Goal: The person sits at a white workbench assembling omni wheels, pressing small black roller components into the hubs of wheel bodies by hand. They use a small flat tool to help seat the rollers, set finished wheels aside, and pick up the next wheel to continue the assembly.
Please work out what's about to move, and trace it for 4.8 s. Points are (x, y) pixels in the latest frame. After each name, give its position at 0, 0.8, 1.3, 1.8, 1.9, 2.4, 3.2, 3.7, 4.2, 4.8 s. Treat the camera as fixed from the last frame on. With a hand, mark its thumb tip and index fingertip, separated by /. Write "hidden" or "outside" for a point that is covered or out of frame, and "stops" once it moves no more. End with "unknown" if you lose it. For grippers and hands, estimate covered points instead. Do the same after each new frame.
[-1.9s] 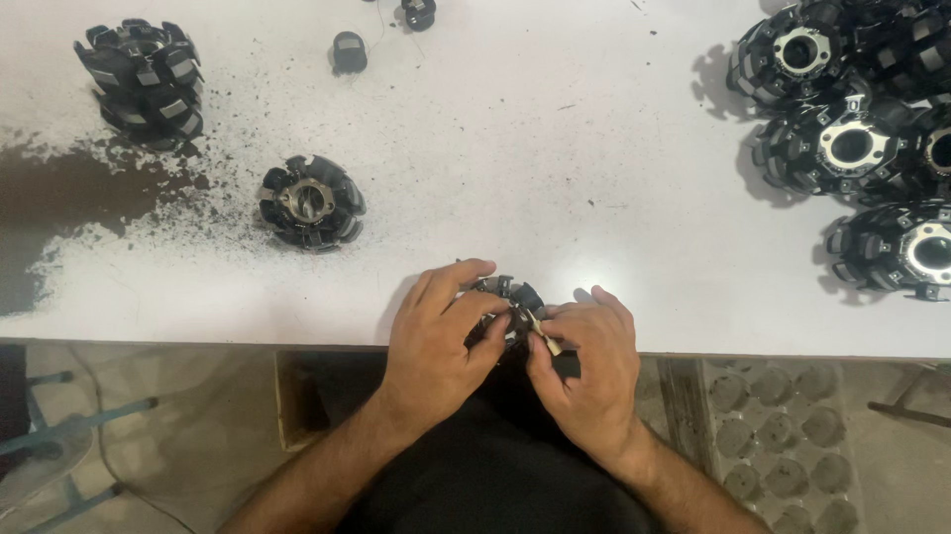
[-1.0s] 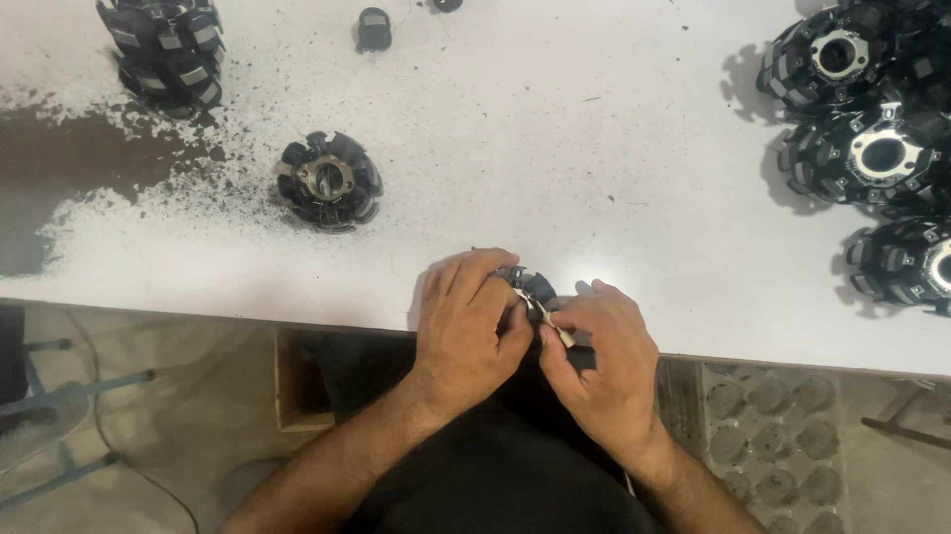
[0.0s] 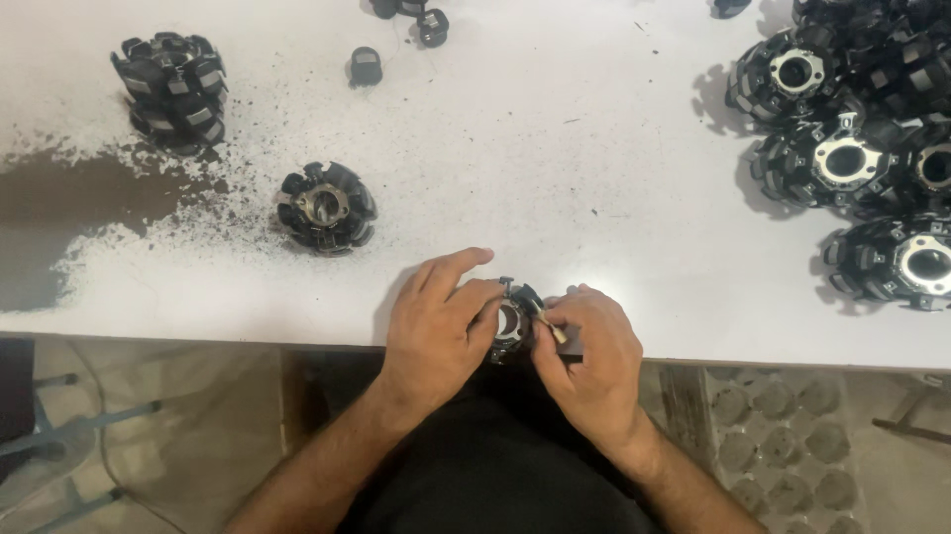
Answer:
black wheel with metal hub: (505, 320) (509, 327) (508, 328) (508, 326) (510, 325) (596, 227) stops
black wheel with metal hub: (324, 205) (324, 205) (324, 205) (324, 205) (324, 205) (333, 207) (491, 308) (482, 306) (492, 309) (491, 310)
small flat tool with pale handle: (550, 326) (533, 335) (535, 334) (530, 333) (531, 330) (568, 292) (537, 316) (532, 311) (531, 324) (526, 322)
left hand: (496, 306)/(497, 286) (492, 313)/(491, 298) (486, 319)/(483, 305) (487, 328)/(484, 312) (489, 329)/(488, 308) (379, 246)/(299, 122) (504, 324)/(484, 298) (425, 361)/(411, 338) (496, 317)/(488, 299) (504, 313)/(497, 301)
right hand: (541, 320)/(551, 312) (524, 338)/(534, 328) (529, 338)/(538, 326) (527, 337)/(530, 326) (523, 334)/(526, 328) (560, 306)/(576, 298) (525, 316)/(532, 305) (526, 313)/(533, 300) (527, 332)/(535, 317) (521, 323)/(528, 312)

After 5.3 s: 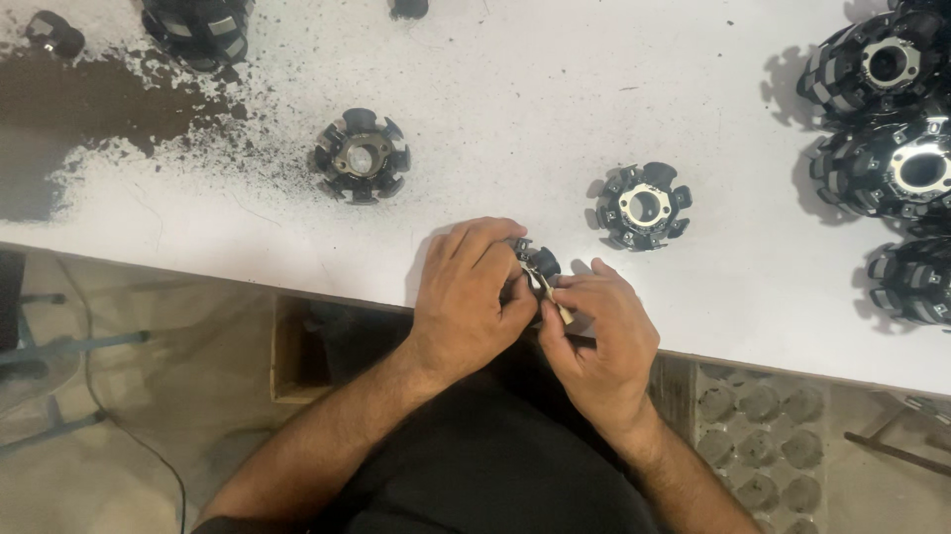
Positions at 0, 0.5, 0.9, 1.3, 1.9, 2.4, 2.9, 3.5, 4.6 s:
black wheel with metal hub: (519, 279) (519, 277) (519, 282) (517, 281) (522, 282) (525, 288) (524, 290) (524, 290) (700, 146)
black wheel with metal hub: (360, 154) (360, 154) (360, 154) (360, 154) (360, 154) (360, 154) (360, 154) (360, 154) (506, 278)
small flat tool with pale handle: (554, 301) (552, 295) (565, 296) (569, 287) (566, 277) (561, 293) (553, 298) (547, 303) (640, 282)
left hand: (520, 283)/(513, 275) (520, 282)/(511, 273) (509, 267)/(499, 262) (519, 274)/(511, 252) (508, 268)/(512, 255) (508, 269)/(515, 252) (513, 269)/(513, 252) (502, 285)/(504, 270) (505, 324)/(530, 200)
right hand: (547, 300)/(562, 292) (543, 291)/(552, 282) (554, 291)/(563, 282) (557, 282)/(568, 274) (555, 280)/(565, 272) (547, 298)/(562, 280) (542, 302)/(551, 287) (536, 301)/(548, 288) (635, 295)/(659, 284)

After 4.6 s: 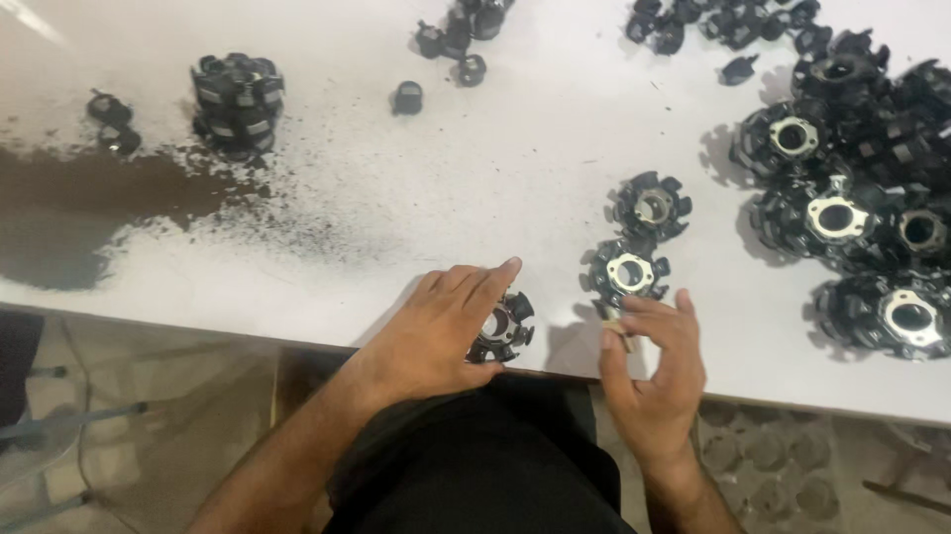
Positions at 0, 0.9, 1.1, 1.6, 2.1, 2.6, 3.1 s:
small flat tool with pale handle: (614, 323) (537, 344) (536, 344) (543, 342) (544, 348) (537, 347) (561, 332)
left hand: (497, 368)/(512, 256) (503, 331)/(500, 316) (504, 338)/(500, 324) (506, 329)/(497, 324) (508, 328)/(499, 320) (507, 328)/(498, 321) (482, 325)/(471, 311)
right hand: (611, 335)/(630, 324) (533, 349)/(537, 332) (532, 346)/(534, 334) (534, 344)/(540, 331) (536, 346)/(541, 335) (532, 342)/(532, 335) (548, 325)/(561, 318)

